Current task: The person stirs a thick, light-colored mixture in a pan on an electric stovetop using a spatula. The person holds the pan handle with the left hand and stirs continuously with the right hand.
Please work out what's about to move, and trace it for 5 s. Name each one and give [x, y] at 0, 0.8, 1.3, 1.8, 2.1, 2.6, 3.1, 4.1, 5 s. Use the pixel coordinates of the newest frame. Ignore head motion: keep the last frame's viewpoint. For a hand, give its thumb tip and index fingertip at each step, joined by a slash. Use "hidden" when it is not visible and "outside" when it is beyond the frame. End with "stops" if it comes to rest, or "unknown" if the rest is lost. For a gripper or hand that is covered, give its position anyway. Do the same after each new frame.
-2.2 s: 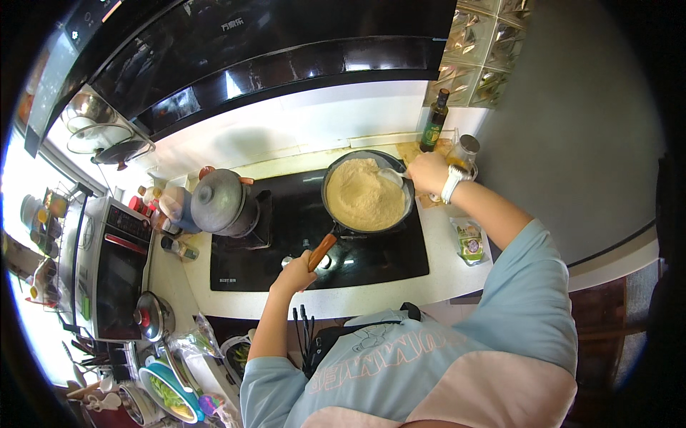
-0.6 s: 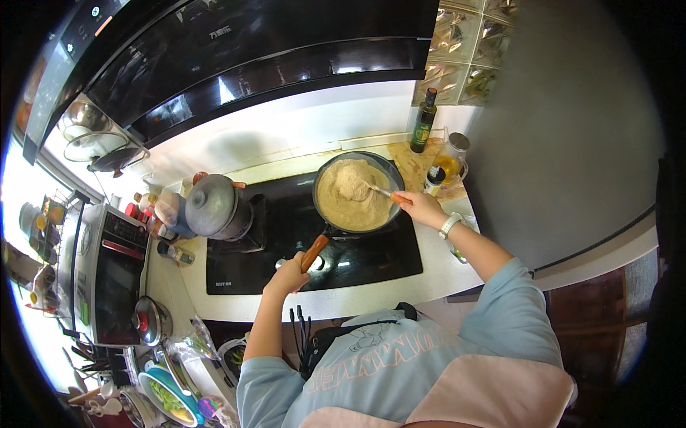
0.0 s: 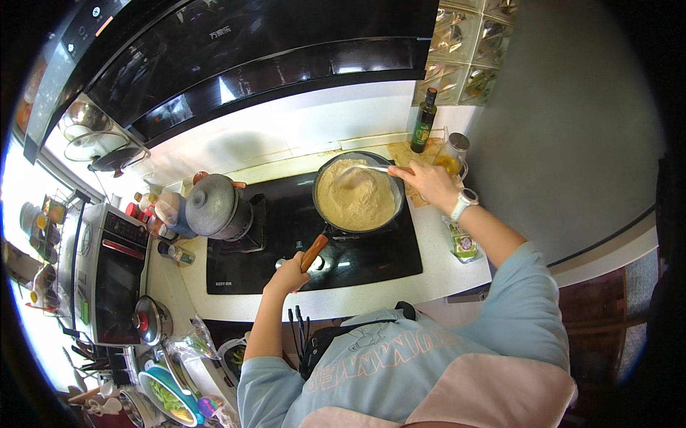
metal spatula with wooden handle: [381, 169] [398, 187] [390, 209] [378, 176] [379, 192] [402, 211] [383, 197] [407, 206] [362, 196]
right hand: [417, 176]/[393, 167] [433, 192]/[413, 187] [412, 219]/[400, 210] [399, 189]/[387, 180] [397, 205]/[387, 196] [423, 212]/[414, 211] [404, 208]/[394, 196] [434, 204]/[423, 203] [386, 211]/[369, 201]

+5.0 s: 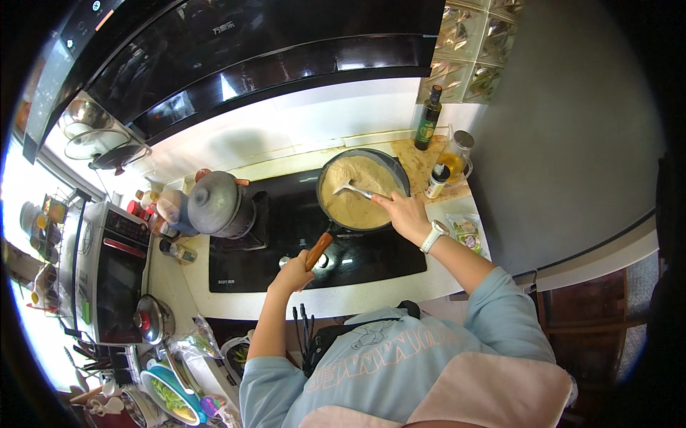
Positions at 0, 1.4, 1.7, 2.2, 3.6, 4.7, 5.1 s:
metal spatula with wooden handle: [367, 194] [410, 197] [400, 213] [384, 211] [403, 175] [373, 218] [371, 213]
right hand: [391, 209]/[374, 199] [420, 189]/[426, 195] [405, 206]/[408, 214] [396, 208]/[393, 216] [411, 177]/[415, 176] [377, 222]/[376, 222] [381, 212]/[376, 216]

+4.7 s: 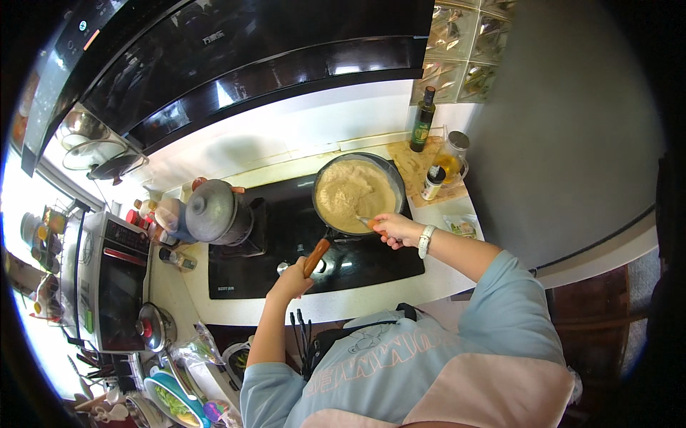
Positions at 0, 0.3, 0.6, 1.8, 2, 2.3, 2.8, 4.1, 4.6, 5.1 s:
metal spatula with wooden handle: [369, 223] [367, 217] [378, 217] [386, 159] [379, 162] [396, 172] [386, 199] [383, 181] [372, 183] [386, 170]
right hand: [373, 227]/[372, 226] [377, 216]/[372, 220] [393, 217]/[382, 220] [402, 161]/[405, 163] [394, 168]/[396, 170] [410, 173]/[400, 169] [396, 202]/[388, 195] [406, 183]/[401, 179] [388, 188]/[389, 186] [404, 169]/[404, 170]

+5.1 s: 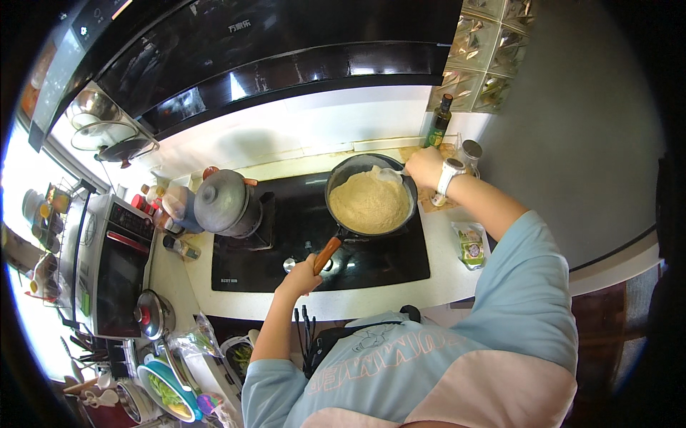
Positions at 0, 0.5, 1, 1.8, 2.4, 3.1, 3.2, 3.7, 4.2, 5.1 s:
metal spatula with wooden handle: [400, 173] [411, 202] [395, 196] [389, 161] [392, 175] [405, 214] [402, 209] [376, 187] [399, 190] [419, 196]
right hand: [417, 173]/[417, 174] [424, 202]/[415, 198] [406, 202]/[399, 194] [419, 164]/[401, 159] [424, 164]/[408, 166] [436, 219]/[421, 210] [434, 217]/[419, 207] [407, 194]/[392, 189] [429, 190]/[409, 188] [429, 194]/[443, 191]

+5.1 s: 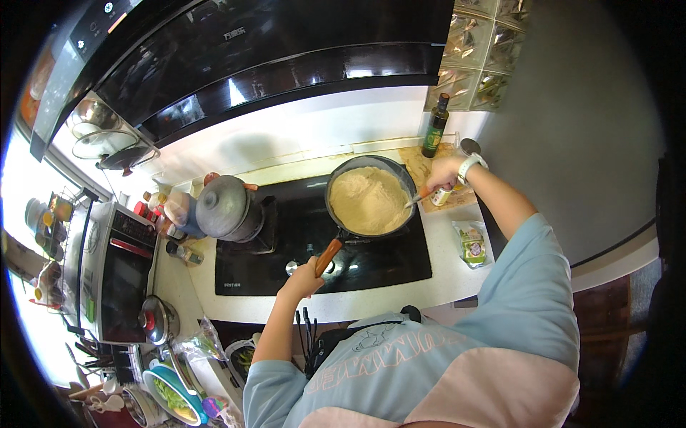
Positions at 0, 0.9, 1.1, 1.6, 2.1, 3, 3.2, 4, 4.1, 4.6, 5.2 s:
metal spatula with wooden handle: [418, 197] [397, 211] [404, 203] [393, 168] [417, 187] [383, 215] [390, 213] [397, 174] [397, 168] [415, 192] [396, 226]
right hand: [428, 194]/[442, 191] [409, 218]/[402, 212] [416, 216]/[409, 199] [420, 178]/[407, 170] [426, 182]/[431, 179] [390, 216]/[387, 210] [402, 218]/[397, 210] [425, 183]/[413, 179] [420, 177]/[410, 173] [422, 185]/[423, 188] [403, 230]/[400, 229]

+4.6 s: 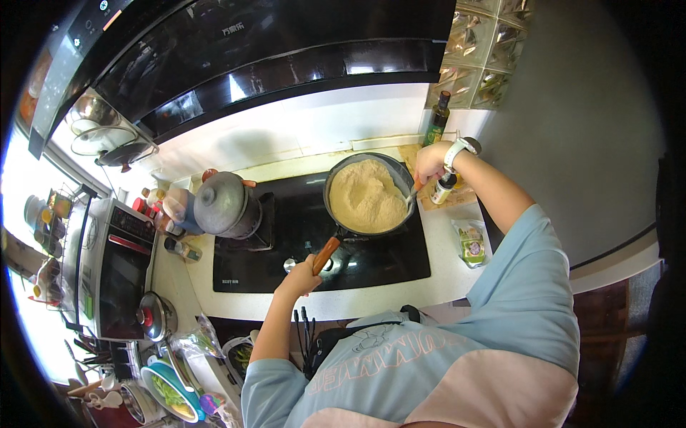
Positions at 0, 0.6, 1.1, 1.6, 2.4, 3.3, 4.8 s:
metal spatula with wooden handle: [415, 189] [395, 224] [380, 217] [402, 210] [376, 192] [407, 219] [398, 203]
right hand: [422, 183]/[422, 186] [402, 228]/[399, 227] [391, 227]/[385, 214] [418, 216]/[409, 217] [390, 203]/[384, 199] [425, 225]/[420, 219] [418, 212]/[412, 210]

